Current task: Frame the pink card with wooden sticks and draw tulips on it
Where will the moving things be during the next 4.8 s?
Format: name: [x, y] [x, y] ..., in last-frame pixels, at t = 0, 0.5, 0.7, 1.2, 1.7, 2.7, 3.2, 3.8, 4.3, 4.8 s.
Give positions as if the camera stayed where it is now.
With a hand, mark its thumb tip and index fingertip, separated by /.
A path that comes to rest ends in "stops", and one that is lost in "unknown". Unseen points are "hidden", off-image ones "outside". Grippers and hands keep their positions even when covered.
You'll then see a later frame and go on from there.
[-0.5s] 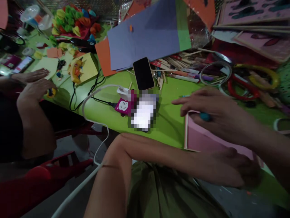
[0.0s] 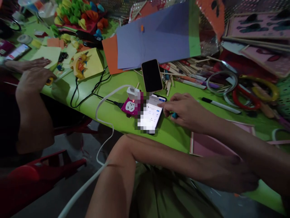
teal marker pen: [173, 115] [226, 124] [260, 130] [251, 126] [246, 128] [244, 128] [244, 129] [244, 128] [242, 129] [242, 130]
left hand: [245, 178]/[249, 183] [243, 180]/[245, 183] [239, 180]/[245, 181] [236, 181]/[250, 183] stops

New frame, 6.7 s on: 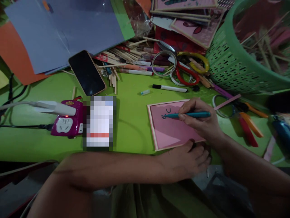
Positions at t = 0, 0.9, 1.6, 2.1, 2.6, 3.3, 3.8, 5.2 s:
teal marker pen: [187, 115] [188, 114] [196, 108] [196, 107] [195, 107] [194, 107] [194, 107] [192, 110]
right hand: [177, 115]/[183, 115] [179, 114]/[184, 115] [186, 107]/[191, 107] [186, 105]/[191, 106] [183, 105]/[190, 106] [182, 105]/[189, 106] [182, 106]/[189, 107] [183, 110]/[188, 109]

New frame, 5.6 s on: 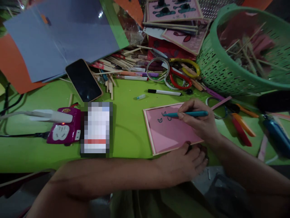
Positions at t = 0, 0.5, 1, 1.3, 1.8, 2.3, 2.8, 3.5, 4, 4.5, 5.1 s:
teal marker pen: [186, 114] [186, 113] [185, 112] [186, 113] [187, 113] [186, 113] [192, 112] [195, 114] [194, 115] [194, 116] [193, 118]
right hand: [177, 114]/[182, 114] [177, 112]/[182, 112] [175, 113]/[181, 112] [175, 112]/[182, 113] [177, 113]/[182, 112] [175, 112]/[181, 113] [184, 110]/[190, 112] [185, 112]/[191, 114] [184, 113]/[191, 114] [183, 114]/[190, 115] [182, 116]/[189, 118]

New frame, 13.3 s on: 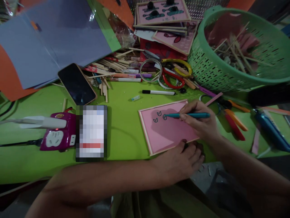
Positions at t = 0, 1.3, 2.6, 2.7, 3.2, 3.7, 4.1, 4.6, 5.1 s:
teal marker pen: [187, 115] [184, 116] [186, 116] [187, 116] [191, 106] [180, 109] stops
right hand: [178, 114]/[184, 115] [175, 116]/[181, 116] [178, 115]/[183, 116] [180, 115]/[184, 114] [181, 107]/[182, 104] [168, 110]/[175, 109] stops

